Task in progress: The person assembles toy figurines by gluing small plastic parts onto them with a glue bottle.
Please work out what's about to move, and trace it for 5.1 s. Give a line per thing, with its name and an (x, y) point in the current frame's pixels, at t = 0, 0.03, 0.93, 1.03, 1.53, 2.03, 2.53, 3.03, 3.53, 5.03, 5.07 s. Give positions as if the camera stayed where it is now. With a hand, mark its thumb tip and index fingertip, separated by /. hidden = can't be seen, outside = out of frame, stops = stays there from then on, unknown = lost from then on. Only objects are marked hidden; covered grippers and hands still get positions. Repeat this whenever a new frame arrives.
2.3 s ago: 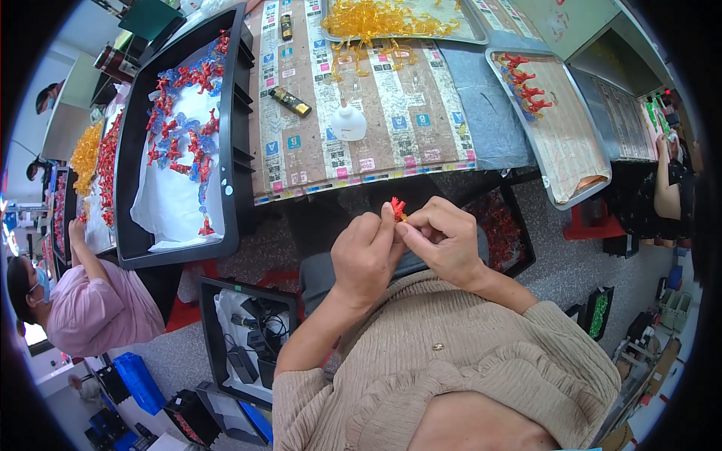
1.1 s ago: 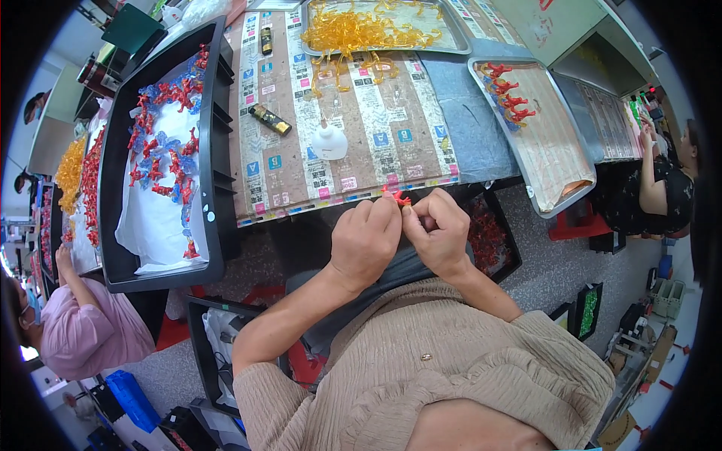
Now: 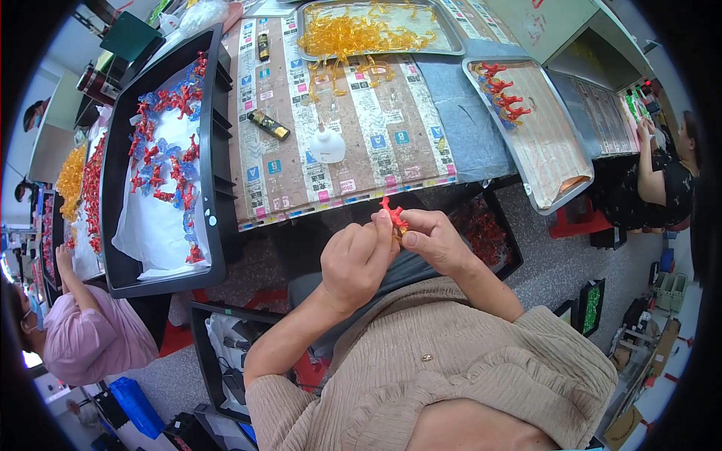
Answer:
red figurine on blue base: (394, 218) (394, 218) (385, 220) (384, 223) (390, 228) (395, 228) (389, 244) (426, 254) (528, 133) stops
left hand: (390, 237)/(387, 213) (390, 237)/(387, 214) (386, 237)/(380, 216) (385, 244)/(380, 219) (388, 253)/(387, 227) (374, 244)/(390, 226) (395, 262)/(391, 236) (420, 281)/(412, 249) (321, 293)/(317, 264) (194, 229)/(205, 208) (194, 229)/(206, 208)
right hand: (402, 238)/(382, 218) (402, 239)/(382, 220) (406, 234)/(392, 224) (407, 235)/(396, 225) (408, 241)/(405, 238) (418, 223)/(414, 225) (411, 238)/(408, 227) (444, 244)/(444, 236) (539, 135)/(539, 130) (467, 178)/(463, 170) (464, 180)/(461, 172)

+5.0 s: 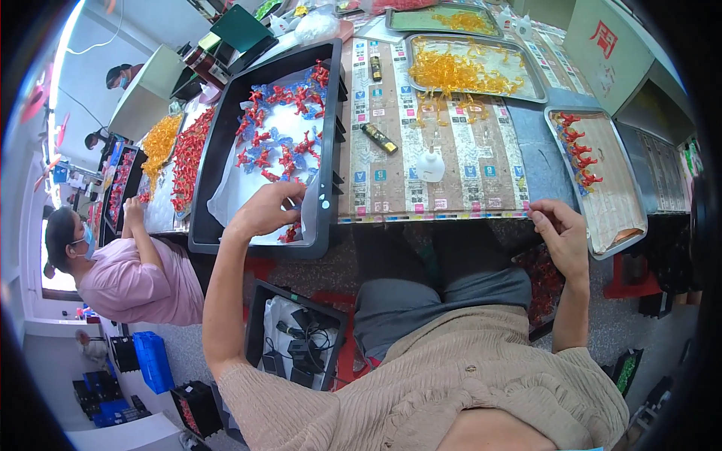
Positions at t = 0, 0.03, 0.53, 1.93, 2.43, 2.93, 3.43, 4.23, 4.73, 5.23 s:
red figurine on blue base: (290, 233) (290, 233) (289, 232) (374, 239) (407, 236) (420, 239) (419, 239) (420, 241) (427, 240) (432, 240)
white glue bottle: (430, 167) (430, 167) (430, 167) (427, 173) (491, 234) (497, 249) stops
left hand: (293, 212)/(307, 196) (293, 211)/(307, 196) (278, 221)/(296, 215) (381, 255)/(381, 225) (422, 255)/(411, 225) (435, 262)/(421, 231) (436, 263)/(421, 233) (434, 264)/(422, 234) (437, 262)/(427, 236) (443, 265)/(435, 242)
right hand: (538, 215)/(535, 207) (536, 215)/(533, 208) (524, 222)/(522, 215) (424, 187)/(424, 153) (474, 253)/(483, 209) (479, 267)/(496, 236) stops

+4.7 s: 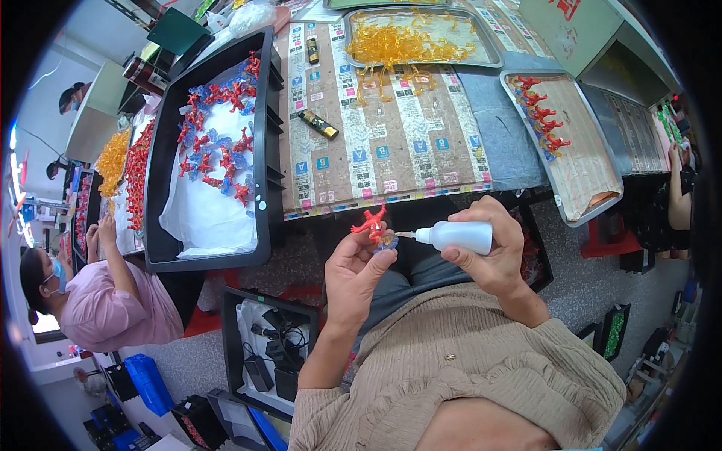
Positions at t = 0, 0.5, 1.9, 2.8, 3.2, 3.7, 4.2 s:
red figurine on blue base: (376, 229) (382, 228) (363, 230) (366, 231) (369, 226) (399, 228) (403, 231)
white glue bottle: (459, 236) (454, 237) (420, 172) (382, 148) stops
translucent yellow plastic part: hidden hidden hidden (410, 78) (428, 106) (411, 235) (407, 241)
left hand: (391, 250)/(379, 223) (399, 252)/(389, 228) (379, 249)/(364, 227) (362, 249)/(363, 228) (365, 246)/(368, 224) (394, 250)/(396, 226) (404, 254)/(404, 229)
right hand: (440, 257)/(456, 220) (437, 257)/(452, 221) (411, 185)/(423, 159) (421, 88)/(428, 86) (433, 123)/(428, 118) (424, 242)/(417, 226) (428, 245)/(421, 230)

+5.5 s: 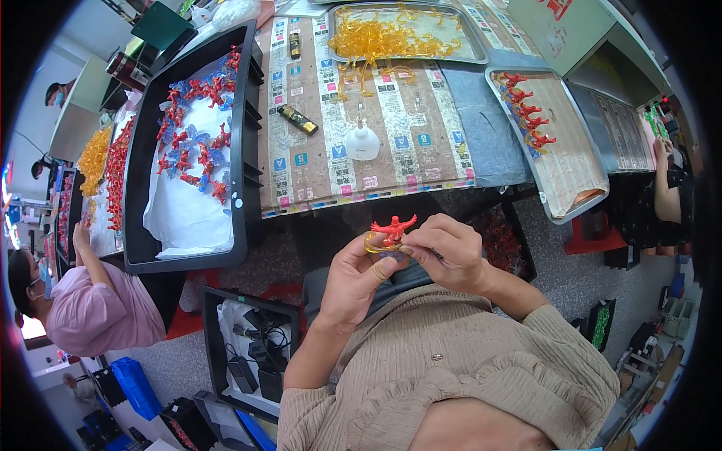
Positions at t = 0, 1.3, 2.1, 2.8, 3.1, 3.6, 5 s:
red figurine on blue base: (394, 232) (400, 232) (396, 208) (401, 198) (398, 198) (411, 217) (496, 209)
translucent yellow plastic part: (379, 244) (383, 237) (405, 216) (411, 223) (414, 226) (419, 231) (483, 214)
left hand: (394, 261)/(392, 231) (406, 250)/(402, 234) (394, 221)/(393, 212) (396, 215)/(398, 205) (396, 215)/(395, 202) (406, 240)/(404, 221) (449, 264)/(447, 223)
right hand: (408, 248)/(409, 239) (407, 247)/(412, 239) (405, 224)/(412, 224) (417, 208)/(422, 213) (409, 213)/(411, 212) (418, 240)/(392, 219) (503, 217)/(499, 205)

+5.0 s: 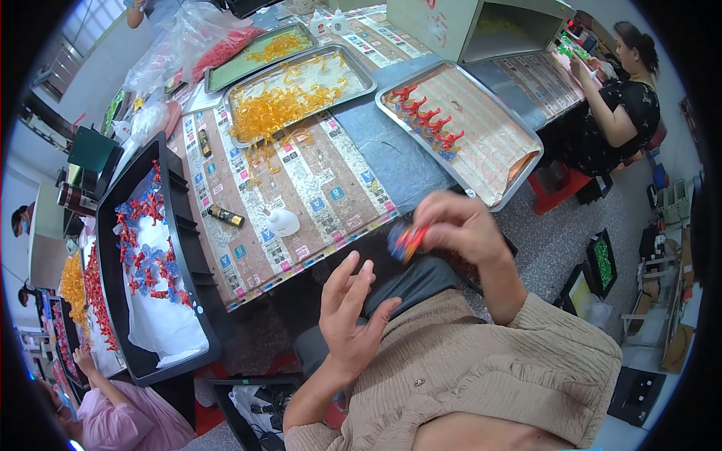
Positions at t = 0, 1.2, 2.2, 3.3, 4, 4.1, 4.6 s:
red figurine on blue base: (407, 240) (464, 158) stops
red figurine on blue base: (182, 295) (182, 295) (307, 319) (292, 305) (305, 294) stops
white glue bottle: (282, 222) (282, 222) (282, 222) (284, 218) (383, 274) (382, 278) (382, 281)
left hand: (395, 298)/(374, 266) (183, 303)/(178, 283) (297, 335)/(291, 321) (303, 319)/(287, 294) (318, 316)/(299, 288) stops
right hand: (426, 238)/(419, 228) (439, 189)/(432, 182) (322, 327)/(286, 302) (291, 233)/(283, 197) (374, 297)/(376, 260) (374, 302)/(375, 265) (374, 306)/(375, 269)

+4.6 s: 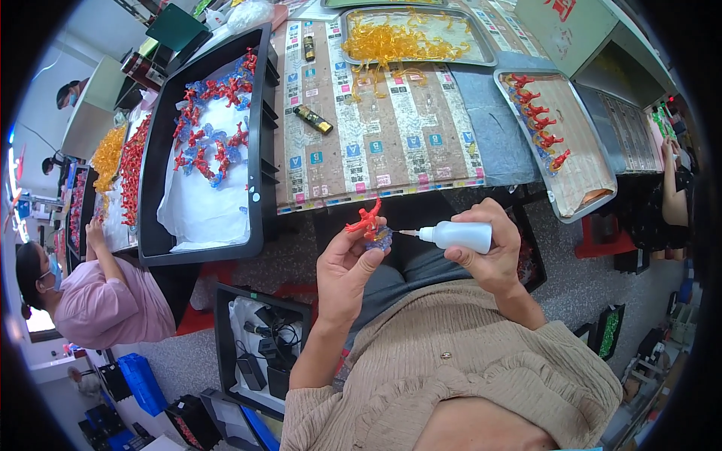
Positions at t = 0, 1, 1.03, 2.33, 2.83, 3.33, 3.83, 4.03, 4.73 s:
red figurine on blue base: (371, 225) (380, 227) (380, 227) (379, 233) (378, 230) (348, 231) (349, 229) (351, 231) hidden
white glue bottle: (460, 236) hidden hidden (454, 240) (460, 234) (387, 152) (379, 150) stops
translucent yellow plastic part: hidden hidden hidden hidden hidden hidden (416, 76) (416, 76) (428, 109)
left hand: (382, 250)/(372, 219) (381, 248)/(384, 224) (381, 248)/(384, 224) (397, 254)/(376, 236) (391, 251)/(374, 231) (358, 250)/(350, 226) stops

